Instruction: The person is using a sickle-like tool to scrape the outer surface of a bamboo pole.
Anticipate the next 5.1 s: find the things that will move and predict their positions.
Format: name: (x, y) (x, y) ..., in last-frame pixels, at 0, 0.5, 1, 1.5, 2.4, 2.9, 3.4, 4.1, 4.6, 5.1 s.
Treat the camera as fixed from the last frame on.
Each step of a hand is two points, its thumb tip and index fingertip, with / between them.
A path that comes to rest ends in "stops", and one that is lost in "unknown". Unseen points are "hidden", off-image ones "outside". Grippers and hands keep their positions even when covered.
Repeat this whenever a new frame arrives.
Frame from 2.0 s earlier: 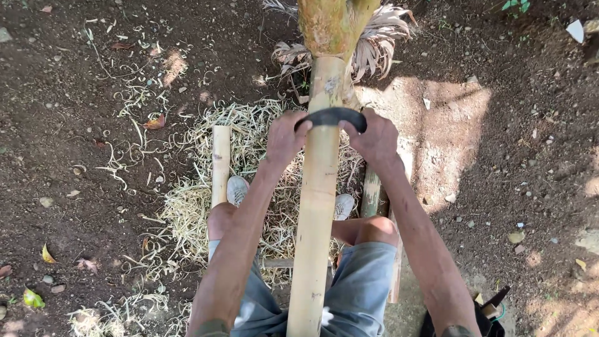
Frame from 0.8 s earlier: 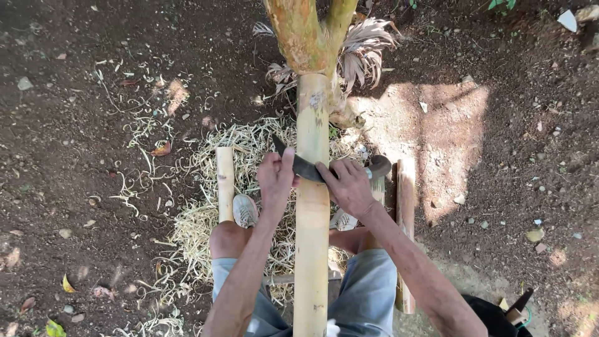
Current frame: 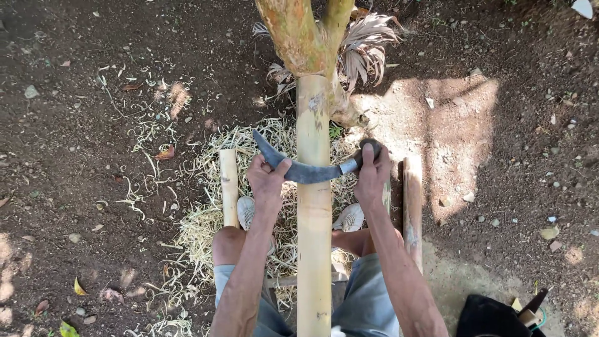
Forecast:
curved dark sickle: (316, 174) (315, 144) (314, 140) (310, 126) (309, 101) (309, 143) (311, 136) (310, 104) (314, 156) (312, 137)
left hand: (286, 158)/(279, 157) (262, 113)/(276, 117) (265, 112)/(272, 123) (260, 104)/(269, 115) (259, 79)/(269, 90) (259, 121)/(269, 131) (260, 115)/(270, 124) (259, 81)/(268, 93) (271, 136)/(279, 139) (263, 110)/(272, 119)
right hand: (367, 147)/(365, 144) (368, 114)/(365, 114) (367, 104)/(364, 108) (359, 89)/(355, 93) (353, 68)/(348, 71) (357, 105)/(355, 109) (360, 98)/(357, 104) (362, 70)/(354, 76) (362, 125)/(363, 119) (361, 102)/(357, 101)

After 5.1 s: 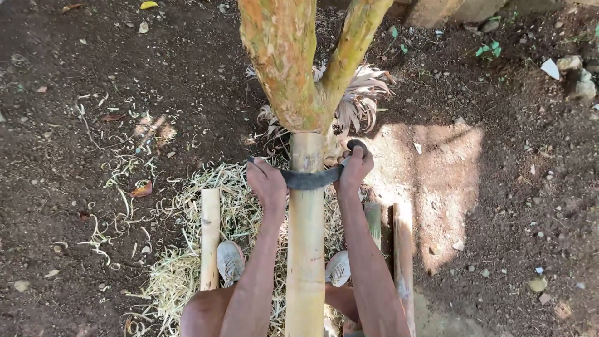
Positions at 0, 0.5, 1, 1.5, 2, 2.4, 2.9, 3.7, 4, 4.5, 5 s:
curved dark sickle: (308, 181) (311, 146) (310, 131) (309, 193) (307, 161) (306, 139) (309, 137) (312, 162) (312, 140) (314, 121) (316, 180)
left hand: (258, 154)/(268, 164) (263, 124)/(272, 138) (262, 110)/(269, 122) (263, 167)/(270, 176) (261, 133)/(269, 143) (261, 111)/(266, 124) (264, 113)/(274, 121) (263, 144)/(272, 154) (265, 125)/(272, 134) (267, 110)/(274, 117) (267, 164)/(276, 170)
right hand: (356, 146)/(353, 144) (358, 119)/(354, 117) (355, 107)/(350, 104) (355, 166)/(353, 161) (353, 132)/(346, 128) (352, 113)/(347, 111) (356, 111)/(351, 110) (362, 123)/(364, 121) (362, 104)/(361, 103) (366, 90)/(364, 92) (365, 144)/(368, 140)

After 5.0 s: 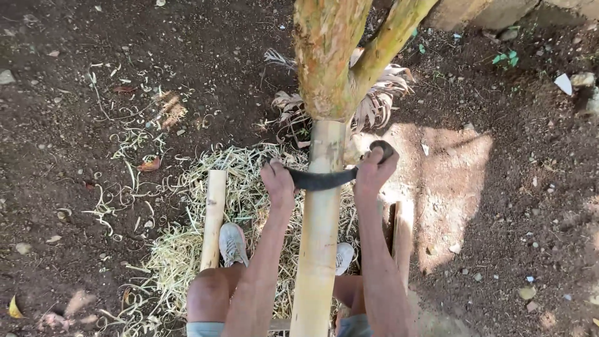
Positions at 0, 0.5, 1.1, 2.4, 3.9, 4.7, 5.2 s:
curved dark sickle: (323, 181) (325, 135) (323, 129) (325, 130) (305, 205) (316, 206) (319, 180)
long pale bamboo pole: (319, 234) (319, 234) (319, 234) (319, 234) (312, 237) (312, 243) (310, 225)
left hand: (274, 159)/(282, 167) (275, 113)/(283, 122) (274, 110)/(282, 117) (277, 111)/(282, 118) (295, 268)/(297, 254) (324, 302)/(305, 281) (277, 153)/(284, 165)
right hand: (377, 149)/(380, 145) (382, 101)/(382, 100) (378, 101)/(380, 99) (382, 97)/(385, 97) (359, 172)/(360, 169) (367, 180)/(364, 178) (368, 156)/(363, 152)

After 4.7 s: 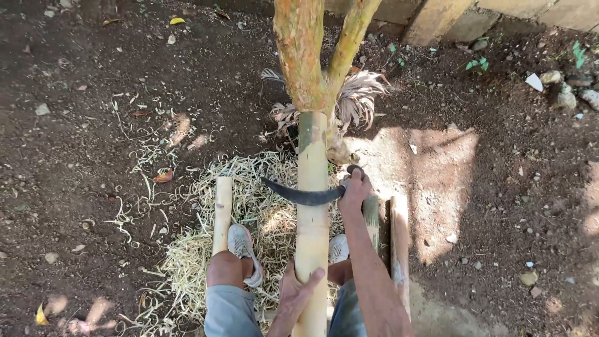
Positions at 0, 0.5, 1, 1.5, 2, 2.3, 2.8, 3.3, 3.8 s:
curved dark sickle: (314, 198) (314, 171) (316, 147) (316, 132) (313, 138) (314, 152) (316, 139) (315, 125) (314, 149)
long pale bamboo pole: (313, 228) (310, 216) stops
left hand: (323, 270)/(307, 259) (276, 146)/(282, 156) (279, 117)/(281, 128) (277, 102)/(281, 112) (275, 110)/(281, 120) (275, 127)/(283, 137) (277, 113)/(283, 122) (277, 99)/(282, 112) (275, 126)/(282, 132)
right hand: (357, 170)/(354, 169) (356, 150)/(352, 148) (355, 130)/(351, 128) (354, 112)/(351, 114) (348, 116)/(350, 118) (355, 129)/(353, 130) (356, 118)/(349, 117) (354, 106)/(351, 106) (354, 127)/(350, 126)

